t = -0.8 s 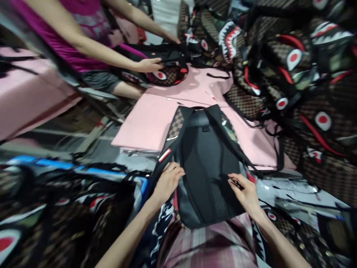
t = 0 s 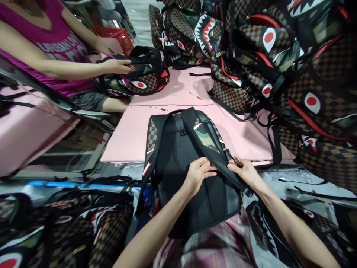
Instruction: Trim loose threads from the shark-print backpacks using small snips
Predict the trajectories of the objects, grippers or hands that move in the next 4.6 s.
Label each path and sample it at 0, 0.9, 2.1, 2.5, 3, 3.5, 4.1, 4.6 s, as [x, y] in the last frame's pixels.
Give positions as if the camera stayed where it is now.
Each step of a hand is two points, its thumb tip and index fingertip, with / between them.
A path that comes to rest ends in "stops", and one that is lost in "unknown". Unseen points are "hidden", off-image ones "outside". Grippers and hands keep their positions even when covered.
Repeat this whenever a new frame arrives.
shark-print backpack with black padded back: [191, 171] [190, 171] [194, 170] [193, 171] [194, 170] [194, 171] [197, 174] [187, 151]
small black thread snips: [237, 162] [238, 162] [234, 167] [232, 165] [254, 159] [245, 169] [237, 170] [229, 124]
left hand: [213, 161]/[214, 164] [209, 163]/[207, 163] [218, 162]/[219, 166] [218, 162]/[220, 165] [219, 182]/[214, 199] [220, 168]/[212, 171] [215, 164]/[213, 169] [179, 88]/[181, 90]
right hand: [227, 165]/[229, 167] [228, 166]/[225, 165] [232, 166]/[230, 162] [231, 166]/[229, 161] [246, 160]/[245, 155] [234, 175]/[231, 174] [228, 174]/[225, 164] [220, 123]/[217, 125]

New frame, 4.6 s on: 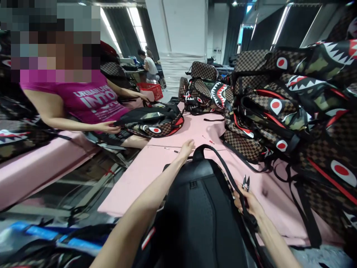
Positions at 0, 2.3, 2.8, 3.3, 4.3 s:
shark-print backpack with black padded back: [198, 220] [201, 221] [199, 242] [191, 255] outside
left hand: [196, 140]/[198, 141] [142, 177]/[160, 178] [142, 177]/[157, 178] [179, 198]/[185, 188] [189, 238]/[198, 233]

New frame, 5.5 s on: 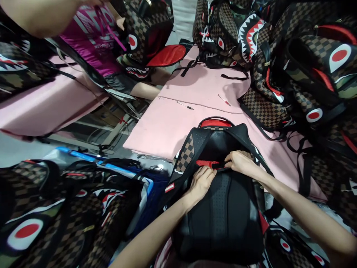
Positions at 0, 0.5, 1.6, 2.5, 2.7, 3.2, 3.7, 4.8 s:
small black thread snips: [226, 165] [227, 158] [229, 152] [230, 157] [229, 157] hidden hidden [237, 152]
left hand: [213, 174]/[218, 173] [212, 173]/[217, 172] [212, 163]/[215, 158] [210, 158]/[212, 158] [209, 157]/[211, 157] [209, 157]/[211, 158] [213, 158]/[212, 171] [223, 172]/[217, 184]
right hand: [226, 165]/[225, 161] [221, 160]/[221, 160] [224, 154]/[223, 152] [226, 159]/[226, 159] [226, 159]/[226, 161] [221, 159]/[222, 160] [222, 156]/[222, 159] [233, 154]/[233, 153]

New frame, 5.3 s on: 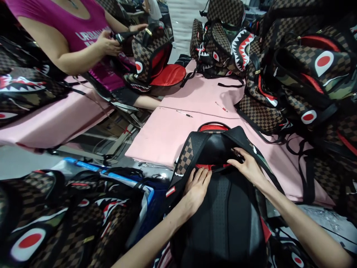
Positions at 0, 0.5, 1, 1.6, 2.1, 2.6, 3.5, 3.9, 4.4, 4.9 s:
shark-print backpack with black padded back: [219, 201] [217, 196] [221, 196] [222, 195] [219, 192] [222, 191] [225, 190] [225, 191] [224, 191] [222, 194]
small black thread snips: [238, 156] [233, 176] [236, 182] [244, 161] [246, 155] [248, 148] [251, 155] [247, 153] [247, 154] [259, 160]
left hand: [200, 187]/[211, 172] [199, 186]/[211, 179] [226, 161]/[226, 163] [219, 157]/[221, 159] [214, 158]/[216, 156] [226, 157]/[227, 157] [230, 155]/[232, 154] [230, 155]/[232, 154] [230, 154]/[232, 154] [231, 168]/[234, 168]
right hand: [231, 158]/[230, 152] [241, 174]/[223, 165] [239, 178]/[227, 173] [241, 162]/[234, 155] [226, 153]/[225, 157] [245, 149]/[242, 143] [253, 156]/[246, 153] [253, 155]/[247, 153] [253, 156]/[247, 153] [257, 160]/[253, 157]

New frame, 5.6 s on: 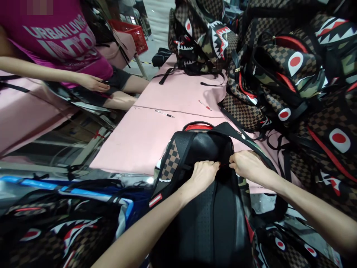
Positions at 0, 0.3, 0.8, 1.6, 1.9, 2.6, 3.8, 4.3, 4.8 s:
small black thread snips: hidden hidden hidden hidden [229, 160] [229, 157] [222, 148] [207, 229] [301, 249]
left hand: [216, 168]/[218, 167] [217, 166]/[218, 169] [215, 167]/[219, 167] [215, 165]/[217, 166] [212, 180]/[215, 183] [186, 195]/[187, 190] [170, 147]/[171, 149] unknown
right hand: [232, 165]/[234, 167] [232, 164]/[234, 166] [231, 162]/[229, 162] [229, 160]/[230, 160] [225, 163]/[225, 156] [225, 158]/[226, 158] [225, 151]/[220, 142] [209, 219]/[197, 216] [291, 233]/[282, 226]

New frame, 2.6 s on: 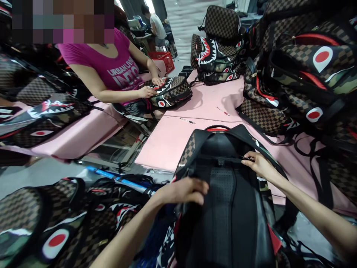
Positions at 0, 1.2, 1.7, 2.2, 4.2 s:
shark-print backpack with black padded back: [222, 199] [223, 195] [221, 197] [220, 199] [228, 189]
small black thread snips: [248, 159] [240, 151] [225, 227] outside [334, 236]
left hand: [205, 190]/[206, 187] [192, 148]/[193, 150] unknown
right hand: [243, 161]/[244, 161] [243, 154]/[238, 145] [227, 218]/[215, 213] [328, 254]/[317, 245] [320, 229]/[305, 202]

